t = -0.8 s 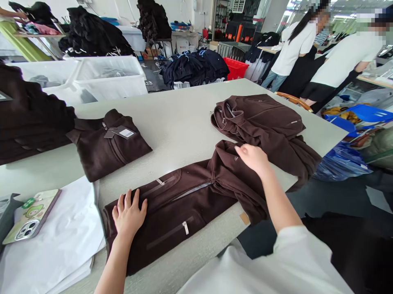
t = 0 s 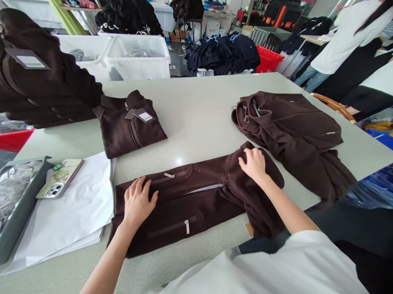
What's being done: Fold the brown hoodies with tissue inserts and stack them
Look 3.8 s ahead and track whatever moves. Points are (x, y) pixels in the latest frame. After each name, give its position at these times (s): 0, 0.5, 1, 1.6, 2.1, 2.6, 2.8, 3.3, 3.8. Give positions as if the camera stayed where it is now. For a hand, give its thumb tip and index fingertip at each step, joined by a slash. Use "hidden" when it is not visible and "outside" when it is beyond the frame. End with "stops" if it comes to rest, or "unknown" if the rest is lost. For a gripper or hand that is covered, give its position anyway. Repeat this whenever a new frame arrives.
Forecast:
brown zip-up hoodie: (203, 196) (205, 197) (207, 200) (207, 197) (205, 196) (207, 195) (209, 198) (204, 218) (207, 206)
left hand: (157, 190)/(152, 180) (151, 206)/(168, 193) (193, 179)/(196, 167) (201, 181)/(201, 169) (201, 182)/(201, 170) (201, 181)/(201, 170) (200, 182)/(201, 170) (242, 254)/(239, 219) (217, 229)/(218, 216)
right hand: (239, 159)/(243, 153) (229, 186)/(223, 184) (221, 188)/(219, 190) (272, 207)/(274, 199) (272, 221)/(279, 215) (284, 209)/(285, 209) (306, 207)/(303, 208) (248, 205)/(242, 206) (255, 170)/(246, 169)

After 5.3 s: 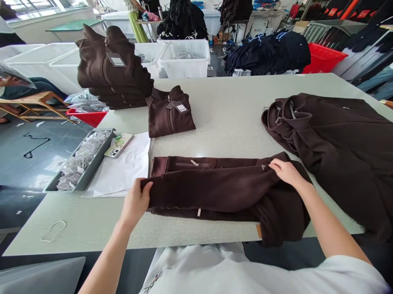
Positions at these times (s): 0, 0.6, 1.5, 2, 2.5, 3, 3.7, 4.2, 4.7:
brown zip-up hoodie: (230, 190) (228, 185) (214, 182) (209, 186) (222, 190) (209, 189) (212, 187) (220, 185) (221, 185)
left hand: (149, 179)/(145, 179) (157, 158)/(152, 150) (204, 165)/(202, 162) (247, 237)/(250, 232) (226, 219)/(229, 218) (186, 190)/(187, 191) (165, 204)/(171, 189) (156, 184)/(148, 180) (146, 180)/(140, 190)
right hand: (269, 164)/(269, 167) (258, 156)/(258, 154) (288, 220)/(289, 217) (276, 240)/(281, 251) (295, 221)/(282, 202) (288, 210)/(294, 202) (275, 199)/(266, 192) (262, 206)/(255, 201) (242, 175)/(246, 183)

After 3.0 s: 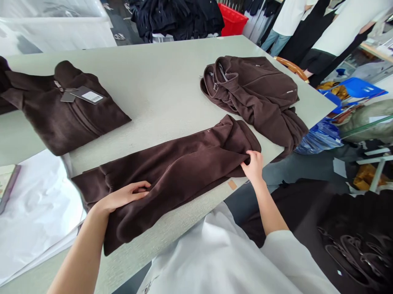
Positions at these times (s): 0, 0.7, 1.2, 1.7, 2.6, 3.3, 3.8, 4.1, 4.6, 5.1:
brown zip-up hoodie: (178, 178) (181, 174) (187, 169) (188, 168) (179, 172) (181, 169) (187, 170) (188, 171) (193, 166) (191, 167)
left hand: (151, 193)/(155, 193) (132, 222)/(134, 202) (106, 208)/(91, 211) (86, 213)/(84, 230) (141, 201)/(142, 199) (205, 168)/(213, 153) (193, 145)/(195, 141) (195, 145)/(199, 143) (134, 174)/(136, 172) (119, 188)/(130, 175)
right hand: (246, 160)/(248, 152) (235, 156)/(228, 154) (228, 167)/(222, 166) (203, 149)/(210, 155) (199, 185)/(194, 177) (215, 176)/(211, 170) (214, 175)/(212, 172) (200, 162)/(197, 154) (192, 157)/(192, 145) (195, 153)/(196, 146)

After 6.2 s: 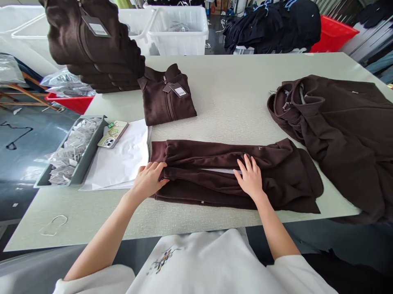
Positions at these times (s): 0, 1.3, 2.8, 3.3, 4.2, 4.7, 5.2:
brown zip-up hoodie: (232, 176) (225, 175) hidden (173, 174) (224, 176) (221, 173) (185, 132)
left hand: (165, 179)/(164, 168) (259, 177)/(256, 175) unknown
right hand: (236, 171)/(238, 161) (304, 190)/(294, 182) unknown

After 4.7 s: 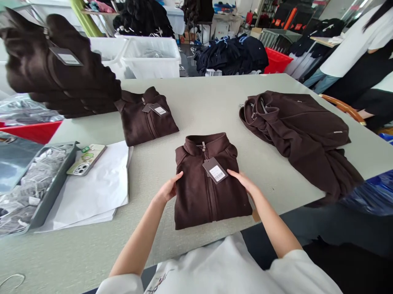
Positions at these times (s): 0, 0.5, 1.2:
brown zip-up hoodie: (210, 181) (170, 147) (142, 108)
left hand: (186, 172)/(187, 176) (141, 137)/(144, 139) (119, 101)/(118, 104)
right hand: (228, 169)/(227, 170) (190, 133)/(188, 135) (155, 97)/(158, 98)

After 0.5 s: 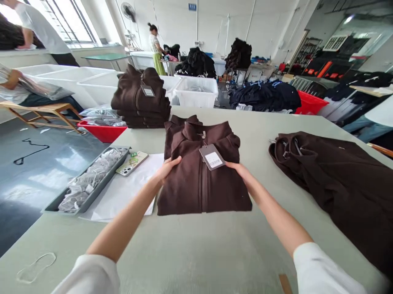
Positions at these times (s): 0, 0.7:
brown zip-up hoodie: (203, 171) (184, 131)
left hand: (182, 158)/(183, 159) (169, 124)/(167, 125)
right hand: (224, 163)/(220, 163) (196, 125)/(197, 125)

